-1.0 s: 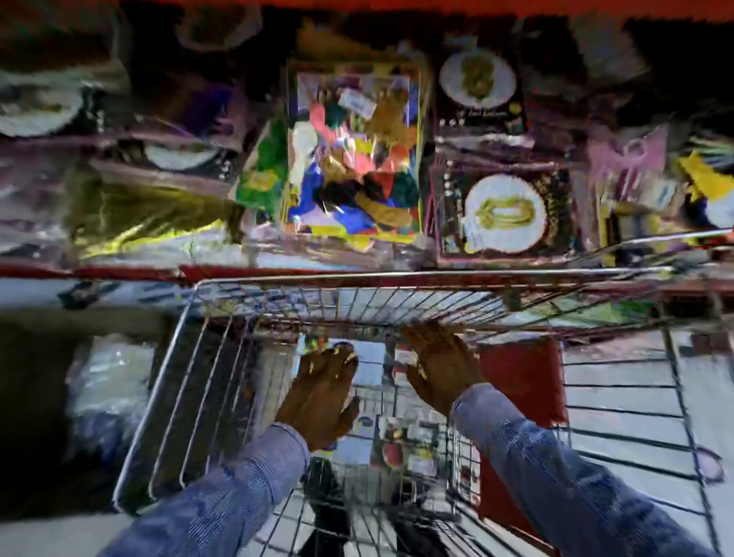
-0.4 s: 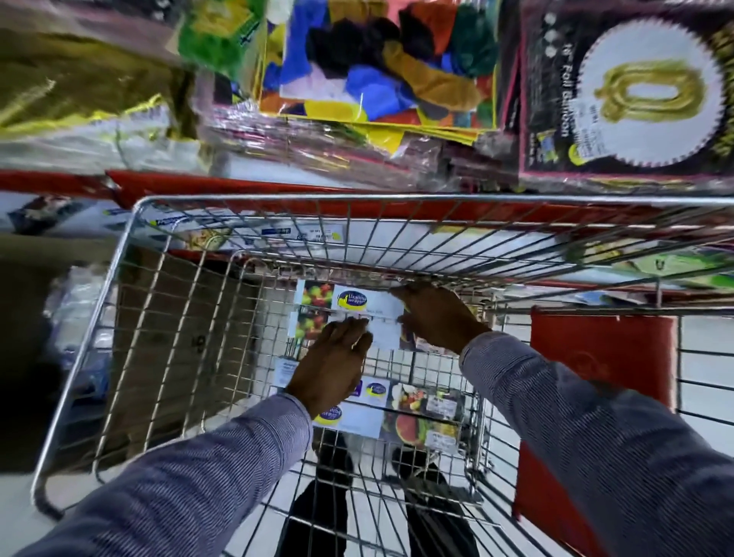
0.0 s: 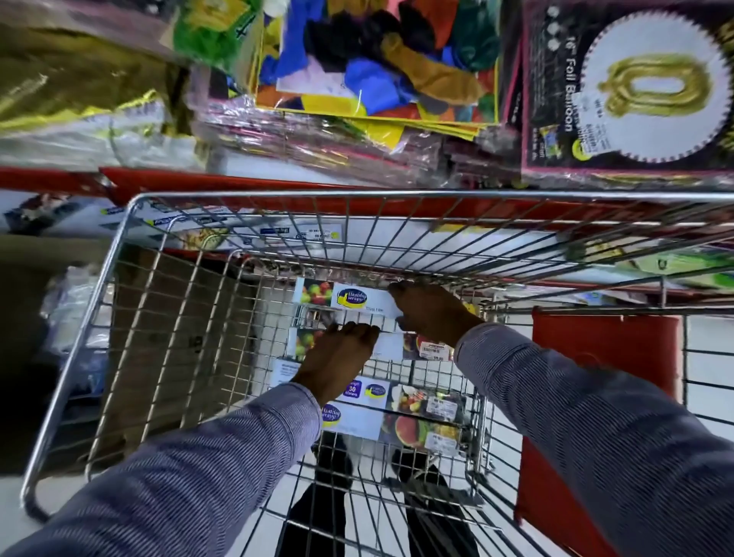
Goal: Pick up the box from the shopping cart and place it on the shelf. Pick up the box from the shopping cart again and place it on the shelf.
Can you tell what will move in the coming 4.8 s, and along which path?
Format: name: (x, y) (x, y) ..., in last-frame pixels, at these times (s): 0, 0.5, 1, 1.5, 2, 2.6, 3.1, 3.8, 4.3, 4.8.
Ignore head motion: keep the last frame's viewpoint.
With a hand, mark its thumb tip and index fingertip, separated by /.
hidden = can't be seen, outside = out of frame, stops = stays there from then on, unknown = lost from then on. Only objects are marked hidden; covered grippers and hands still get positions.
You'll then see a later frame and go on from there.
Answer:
light blue food wrap box: (374, 302) (363, 252) hidden hidden hidden hidden hidden hidden hidden hidden
light blue food wrap box: (370, 346) (377, 365) hidden hidden hidden hidden hidden hidden hidden hidden
left hand: (334, 357)/(360, 337) (333, 410)/(363, 315) unknown
right hand: (403, 317)/(394, 280) (412, 294)/(413, 224) unknown

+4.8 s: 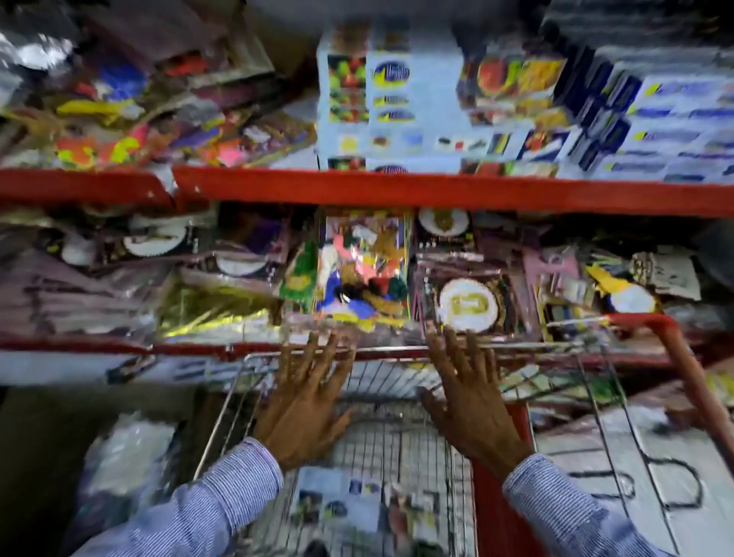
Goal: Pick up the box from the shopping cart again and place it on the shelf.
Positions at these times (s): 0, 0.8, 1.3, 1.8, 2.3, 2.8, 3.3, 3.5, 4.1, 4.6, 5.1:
light blue food wrap box: (368, 487) (360, 488) (370, 472) (369, 403) (400, 175) (455, 38) (434, 58) (434, 58) (435, 51) (443, 42) (443, 42)
light blue food wrap box: (365, 515) (358, 514) (363, 518) (364, 467) (404, 285) (466, 112) (453, 106) (454, 107) (432, 78) (440, 82) (442, 85)
left hand: (353, 411)/(352, 352) (333, 510)/(335, 500) (345, 510)/(358, 494) (338, 484)/(364, 454) (385, 322)/(402, 259) (459, 145)/(475, 82) (453, 140)/(467, 79) (455, 140)/(470, 76) (442, 94)/(442, 47) (445, 88)/(448, 59) (440, 86)/(424, 44)
right hand: (420, 387)/(432, 335) (380, 499)/(378, 467) (387, 487)/(381, 458) (388, 424)/(384, 395) (433, 220)/(428, 182) (489, 63)/(482, 36) (466, 75)/(457, 36) (464, 75)/(454, 39) (474, 34)/(464, 39) (485, 35)/(478, 55) (481, 49)/(476, 36)

